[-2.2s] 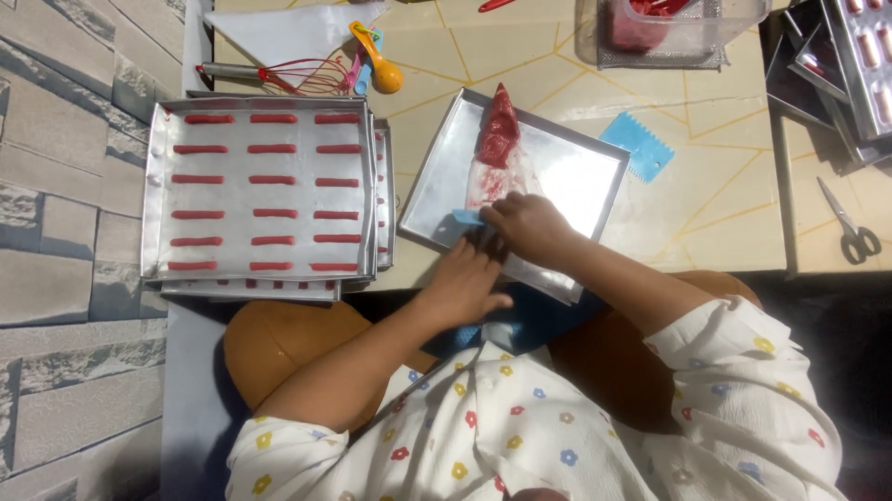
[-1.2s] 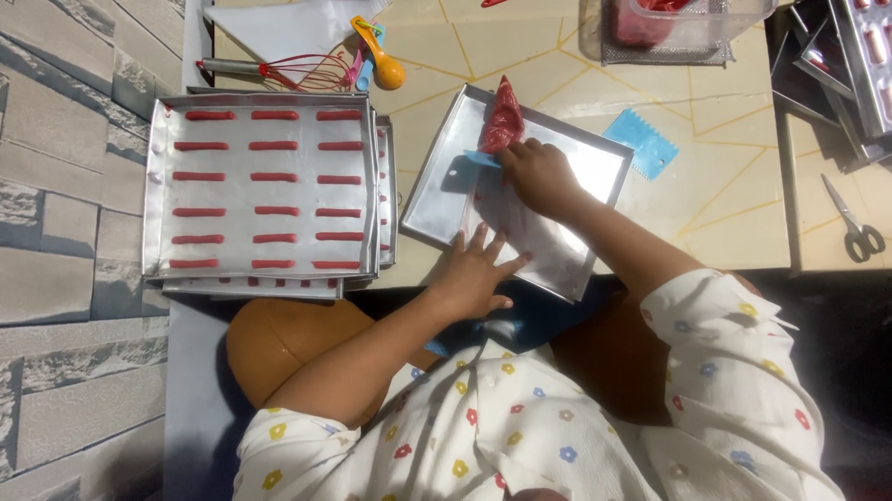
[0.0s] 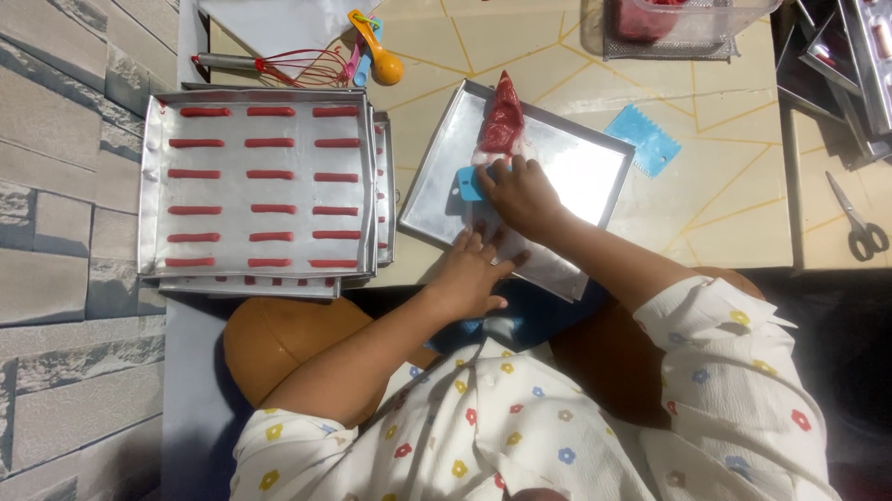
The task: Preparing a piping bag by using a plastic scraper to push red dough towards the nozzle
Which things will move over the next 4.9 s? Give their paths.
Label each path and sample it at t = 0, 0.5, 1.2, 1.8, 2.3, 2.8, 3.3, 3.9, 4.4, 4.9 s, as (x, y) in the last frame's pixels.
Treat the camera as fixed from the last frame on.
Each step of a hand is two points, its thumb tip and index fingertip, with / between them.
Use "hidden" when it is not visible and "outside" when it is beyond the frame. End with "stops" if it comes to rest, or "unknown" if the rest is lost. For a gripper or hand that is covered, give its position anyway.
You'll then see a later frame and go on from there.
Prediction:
clear piping bag with red dough: (499, 156) (504, 182) (503, 161) (502, 149) (506, 176) (500, 165) (496, 162) (493, 180) (497, 171) (491, 166)
smooth blue plastic scraper: (478, 182) (489, 153) (491, 203) (497, 169) (509, 146) (502, 218) (501, 185) (508, 159) (518, 230) (513, 186)
left hand: (510, 305)/(512, 268) (506, 302)/(524, 261) (522, 288)/(494, 268) (523, 297)/(521, 250) (521, 295)/(523, 250) (529, 302)/(505, 272) (531, 310)/(522, 260) (531, 311)/(529, 252) (534, 316)/(525, 273) (530, 314)/(539, 266)
right hand: (505, 195)/(482, 172) (509, 158)/(492, 149) (517, 224)/(494, 200) (522, 187)/(502, 164) (539, 154)/(526, 148) (541, 229)/(516, 218) (534, 200)/(509, 180) (538, 170)/(521, 159) (550, 239)/(531, 225) (543, 195)/(526, 181)

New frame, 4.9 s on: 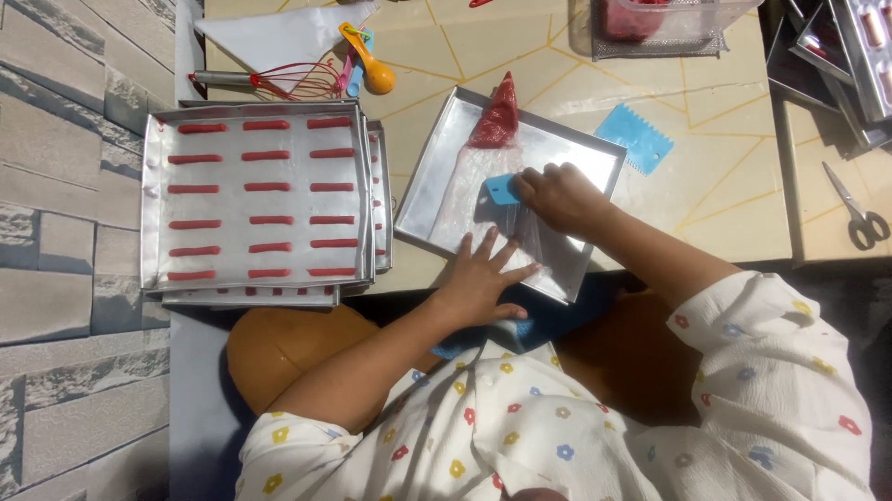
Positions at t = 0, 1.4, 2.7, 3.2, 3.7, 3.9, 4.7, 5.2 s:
clear piping bag with red dough: (485, 170) (482, 164) (480, 164) (481, 207) (483, 196) (493, 196) (500, 171) (496, 223)
smooth blue plastic scraper: (507, 189) (504, 174) (495, 174) (485, 180) (515, 143) (500, 155) (464, 190) (467, 176)
left hand: (528, 316)/(536, 267) (537, 306)/(542, 269) (530, 265)/(528, 272) (544, 301)/(542, 304) (475, 218)/(441, 187) (467, 233)/(449, 219) (467, 241)/(471, 245) (469, 247)/(477, 250)
right hand: (538, 196)/(520, 184) (535, 186)/(521, 174) (524, 186)/(509, 175) (517, 190)/(501, 180) (537, 152)/(532, 153) (514, 166)/(507, 155) (493, 206)/(476, 191) (498, 191)/(480, 179)

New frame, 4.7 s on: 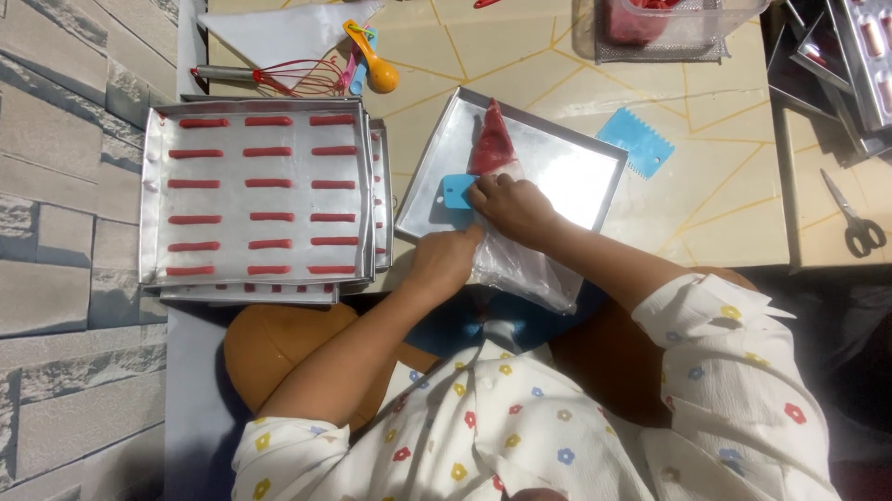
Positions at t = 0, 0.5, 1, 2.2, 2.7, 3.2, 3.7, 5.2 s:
clear piping bag with red dough: (502, 173) (497, 225) (487, 202) (477, 207) (498, 246) (497, 232) (497, 211) (494, 215)
smooth blue plastic scraper: (466, 191) (468, 177) (500, 148) (499, 151) (467, 190) (472, 173) (506, 148) (480, 183)
left hand: (468, 242)/(472, 246) (470, 248)/(478, 251) (449, 225)/(439, 215) (439, 219)/(433, 207) (472, 243)/(473, 242) (467, 242)/(471, 243) (471, 229)/(448, 207) (526, 284)/(520, 287)
right hand: (495, 208)/(477, 193) (499, 193)/(482, 180) (520, 167)/(521, 166) (511, 173)/(514, 161) (493, 208)/(484, 200) (498, 187)/(490, 180) (519, 160)/(516, 154) (498, 191)/(487, 186)

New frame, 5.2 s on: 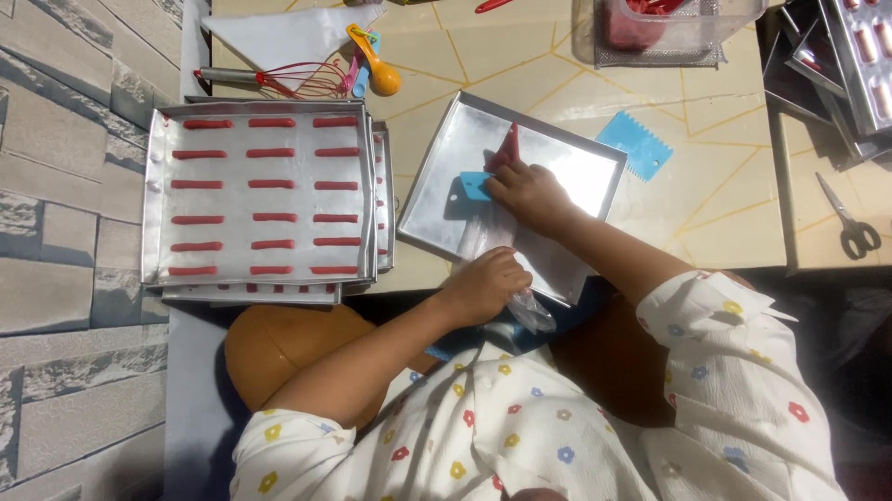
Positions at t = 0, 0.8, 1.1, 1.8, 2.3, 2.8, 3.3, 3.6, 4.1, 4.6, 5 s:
smooth blue plastic scraper: (481, 185) (493, 179) (494, 179) (471, 205) (474, 191) (503, 169) (479, 192) (480, 187) (479, 186) (535, 142) (570, 144)
left hand: (527, 285)/(521, 288) (520, 275)/(515, 277) (523, 277)/(516, 280) (525, 291)/(527, 295) (529, 295)/(537, 296) (484, 288)/(527, 267) (519, 270)/(517, 276) (524, 272)/(522, 280) (525, 271)/(524, 278) (525, 266)/(531, 273) (536, 281)/(539, 278)
right hand: (499, 194)/(488, 188) (514, 185)/(507, 182) (513, 181)/(507, 178) (499, 213)/(485, 206) (493, 199)/(481, 189) (515, 175)/(510, 169) (505, 196)/(489, 190) (501, 190)/(487, 182) (501, 188)/(486, 181) (537, 159)/(540, 127) (582, 151)/(591, 126)

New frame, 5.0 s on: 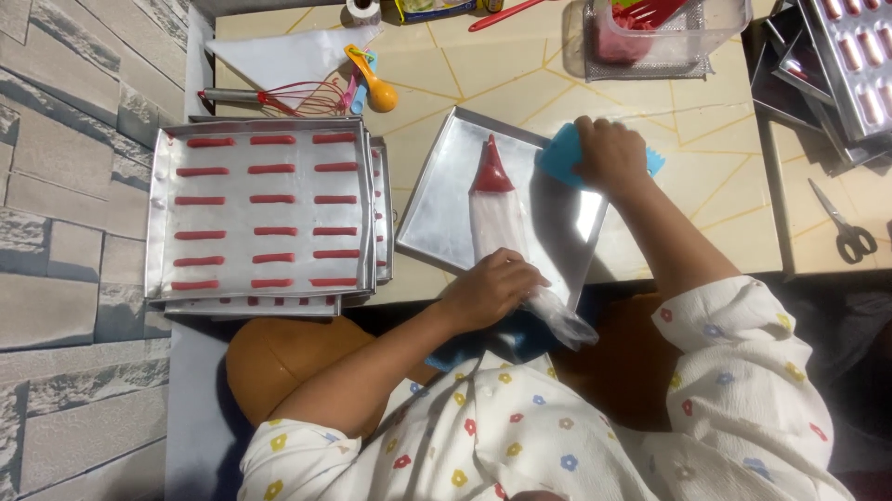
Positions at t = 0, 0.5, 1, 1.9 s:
clear piping bag with red dough: (498, 217) (499, 224) (506, 231) (474, 248)
left hand: (533, 290)/(537, 287) (509, 286)/(500, 261) (467, 203)/(455, 191) (453, 194)/(461, 204)
right hand: (576, 163)/(584, 138) (491, 206)/(520, 201) (498, 181)/(503, 187) (464, 235)/(457, 222)

